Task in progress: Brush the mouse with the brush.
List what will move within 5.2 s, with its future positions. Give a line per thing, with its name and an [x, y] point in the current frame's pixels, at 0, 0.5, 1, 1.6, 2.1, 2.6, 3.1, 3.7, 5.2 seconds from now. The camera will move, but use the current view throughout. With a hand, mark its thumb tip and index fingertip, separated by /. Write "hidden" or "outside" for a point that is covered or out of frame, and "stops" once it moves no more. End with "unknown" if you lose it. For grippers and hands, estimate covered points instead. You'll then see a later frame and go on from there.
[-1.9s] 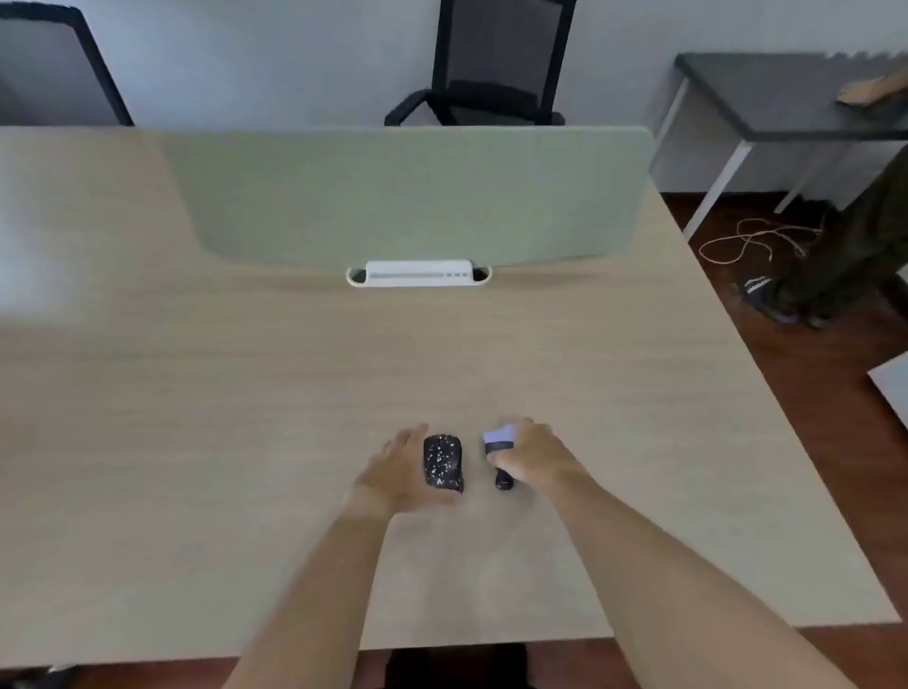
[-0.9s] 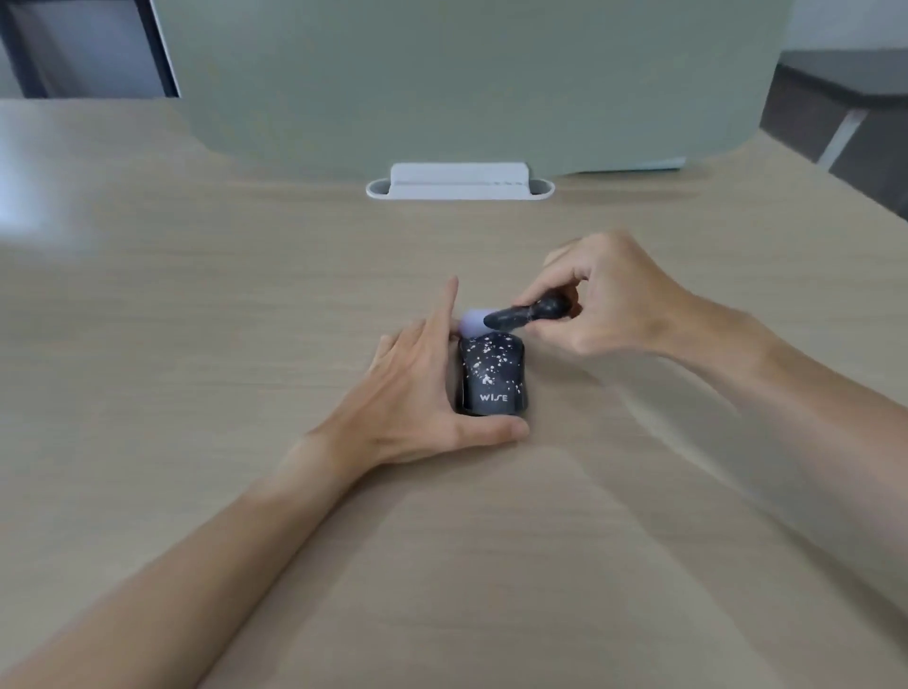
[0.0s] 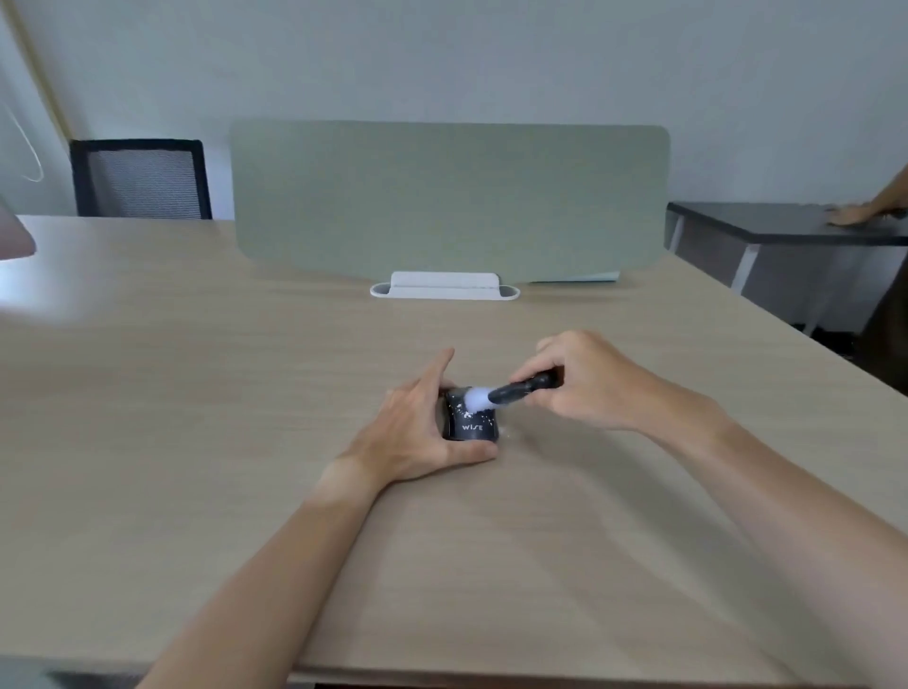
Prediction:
black brush with lavender bristles: [509, 392] [522, 403] [518, 408] [526, 380] [514, 376] [500, 370] [499, 367] [478, 373] [485, 359]
black computer mouse: [470, 416] [470, 414] [465, 411] [465, 406] [459, 402] stops
left hand: [498, 447]/[451, 344] [497, 446]/[457, 349] [490, 444]/[466, 378] [484, 433]/[465, 380] [486, 423]/[465, 375] [483, 421]/[464, 378] [476, 417]/[454, 372] [469, 416]/[446, 364] [473, 415]/[437, 355]
right hand: [539, 393]/[511, 395] [545, 400]/[516, 402] [551, 401]/[515, 405] [554, 387]/[523, 379] [538, 382]/[533, 386] [520, 373]/[523, 381] [517, 367]/[510, 367] [491, 381]/[490, 385] [496, 356]/[514, 365]

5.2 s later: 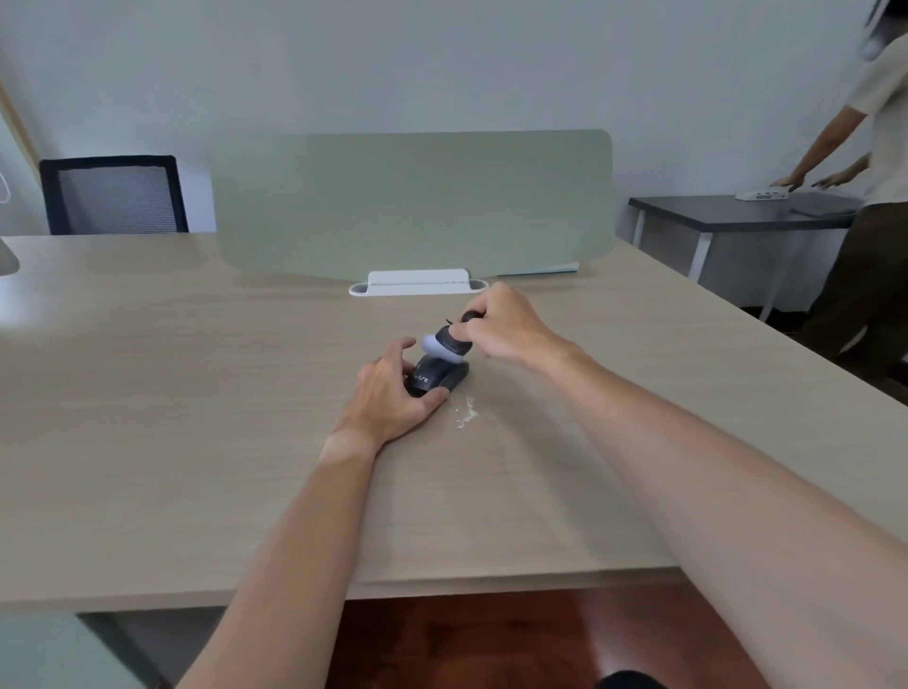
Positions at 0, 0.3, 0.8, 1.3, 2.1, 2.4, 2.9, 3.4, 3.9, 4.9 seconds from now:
black brush with lavender bristles: [453, 338] [446, 351] [451, 354] [465, 353] [450, 352] [465, 334] [465, 343] [469, 349] [466, 359] [463, 342]
left hand: [445, 389]/[412, 340] [442, 391]/[434, 347] [437, 390]/[418, 349] [436, 391]/[421, 353] [440, 392]/[423, 355] [439, 392]/[429, 364] [438, 390]/[429, 363] [422, 387]/[422, 353] [406, 389]/[426, 349] [402, 389]/[424, 352]
right hand: [462, 335]/[478, 342] [454, 348]/[470, 352] [464, 342]/[482, 344] [480, 341]/[487, 354] [464, 357]/[483, 345] [477, 341]/[493, 333] [484, 347]/[493, 355] [489, 349]/[496, 353] [490, 361]/[495, 358] [487, 346]/[493, 351]

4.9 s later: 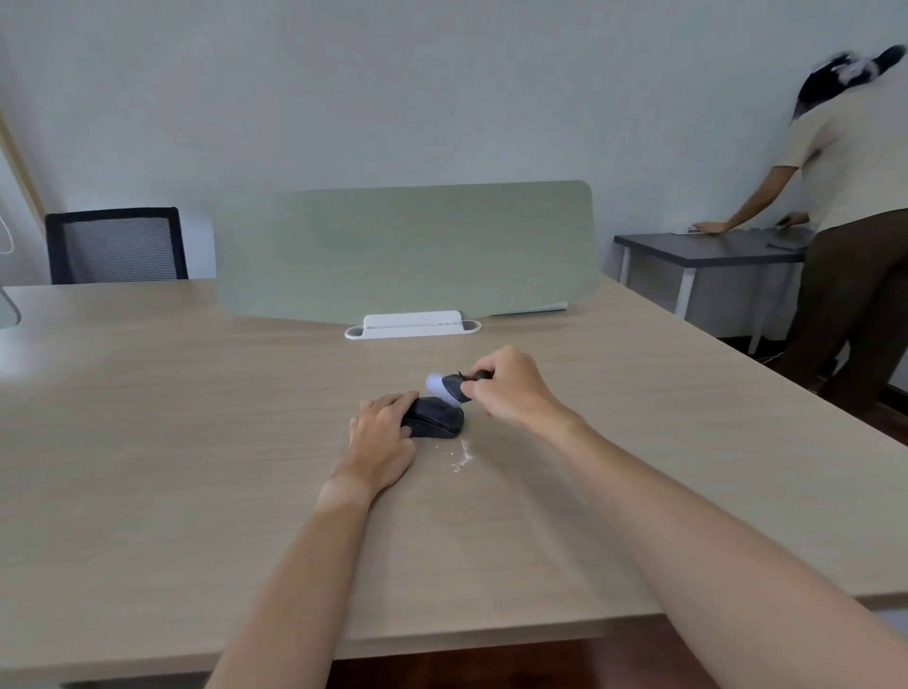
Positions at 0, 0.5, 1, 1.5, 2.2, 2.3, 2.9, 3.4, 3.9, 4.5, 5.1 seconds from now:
black brush with lavender bristles: [455, 385] [459, 392] [461, 397] [460, 406] [454, 405] [452, 416] [441, 398] [439, 400] [452, 404] [469, 397] [435, 406]
left hand: [397, 432]/[418, 395] [404, 429]/[426, 393] [443, 419]/[429, 397] [431, 421]/[427, 394] [414, 419]/[427, 391] [406, 415]/[427, 390] [403, 428]/[415, 402] [409, 428]/[411, 414] [411, 426]/[413, 411] [416, 430]/[409, 410] [409, 439]/[415, 422]
right hand: [479, 388]/[485, 393] [479, 392]/[484, 397] [483, 398]/[479, 401] [486, 401]/[493, 401] [475, 406]/[473, 410] [477, 410]/[484, 406] [461, 394]/[482, 400] [462, 395]/[476, 407] [478, 398]/[491, 398] [493, 397]/[499, 384] [457, 396]/[468, 407]

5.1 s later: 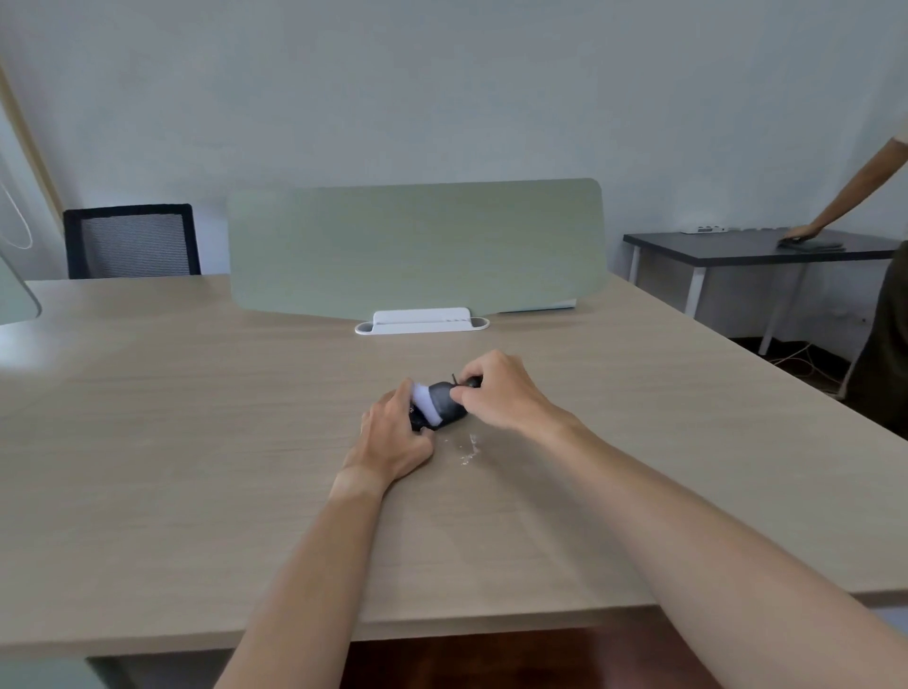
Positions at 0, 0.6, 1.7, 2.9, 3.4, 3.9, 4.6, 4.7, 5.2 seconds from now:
black brush with lavender bristles: [444, 401] [449, 401] [455, 391] [465, 391] [440, 396] [438, 399] [472, 389] [466, 387] [484, 389]
left hand: [419, 433]/[424, 416] [428, 431]/[416, 413] [444, 428]/[427, 401] [422, 431]/[431, 399] [425, 430]/[421, 415] [427, 430]/[413, 407] [424, 427]/[408, 383] stops
right hand: [466, 391]/[477, 402] [475, 400]/[488, 399] [483, 394]/[497, 377] [493, 396]/[510, 379] [469, 397]/[483, 380] [469, 398]/[481, 379] [493, 393]/[502, 383] [489, 391]/[500, 380] [508, 387]/[519, 382]

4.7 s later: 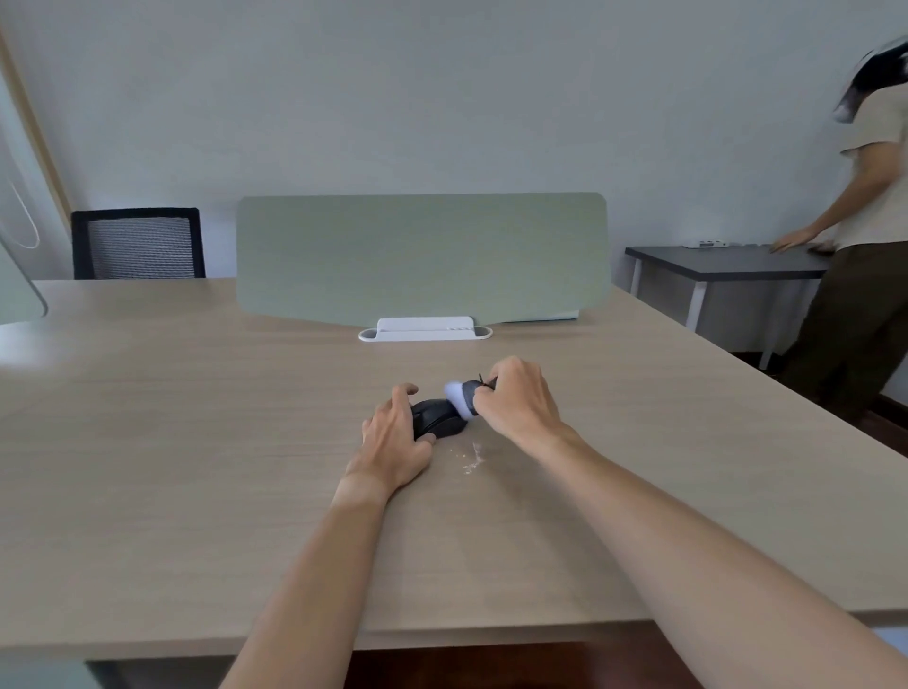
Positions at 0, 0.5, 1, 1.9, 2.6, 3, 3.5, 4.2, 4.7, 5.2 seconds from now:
black brush with lavender bristles: [471, 396] [488, 398] [471, 399] [454, 390] [455, 402] [455, 404] [472, 401] [453, 408] [463, 406] [468, 408]
left hand: [428, 436]/[414, 392] [429, 436]/[415, 393] [433, 438]/[412, 390] [435, 438]/[412, 388] [439, 442]/[437, 408] [443, 440]/[426, 392] [444, 440]/[434, 396] [462, 443]/[425, 410] [454, 444]/[420, 413] [450, 441]/[429, 402]
right hand: [493, 400]/[505, 390] [512, 397]/[524, 392] [496, 407]/[506, 386] [472, 382]/[480, 391] [475, 385]/[475, 392] [474, 390]/[479, 402] [489, 382]/[490, 392] [469, 391]/[468, 400] [484, 392]/[485, 398] [487, 389]/[489, 398]

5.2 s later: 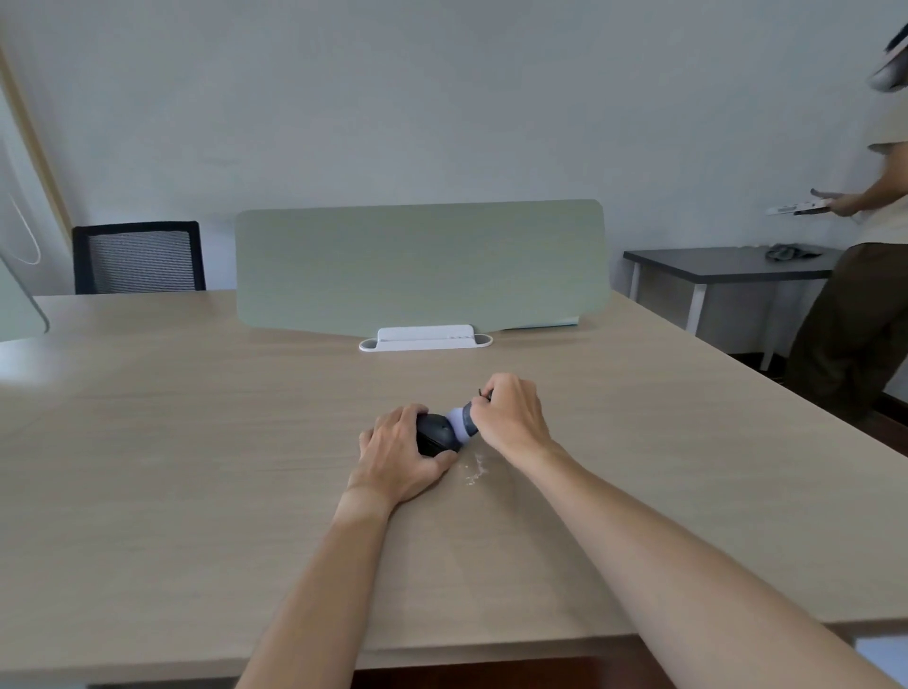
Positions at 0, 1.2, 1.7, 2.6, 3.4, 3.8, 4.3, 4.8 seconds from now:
black brush with lavender bristles: [470, 418] [448, 418] [464, 413] [442, 410] [462, 402] [453, 409] [467, 402] [466, 404]
left hand: [452, 452]/[429, 413] [420, 442]/[417, 423] [422, 439]/[413, 414] [426, 440]/[412, 426] [450, 448]/[420, 414] [437, 447]/[417, 420] stops
right hand: [488, 399]/[490, 408] [469, 403]/[467, 403] [489, 403]/[493, 412] [458, 393]/[458, 400] [480, 389]/[479, 392] [474, 396]/[474, 398] [493, 397]/[488, 395] [489, 398]/[488, 399]

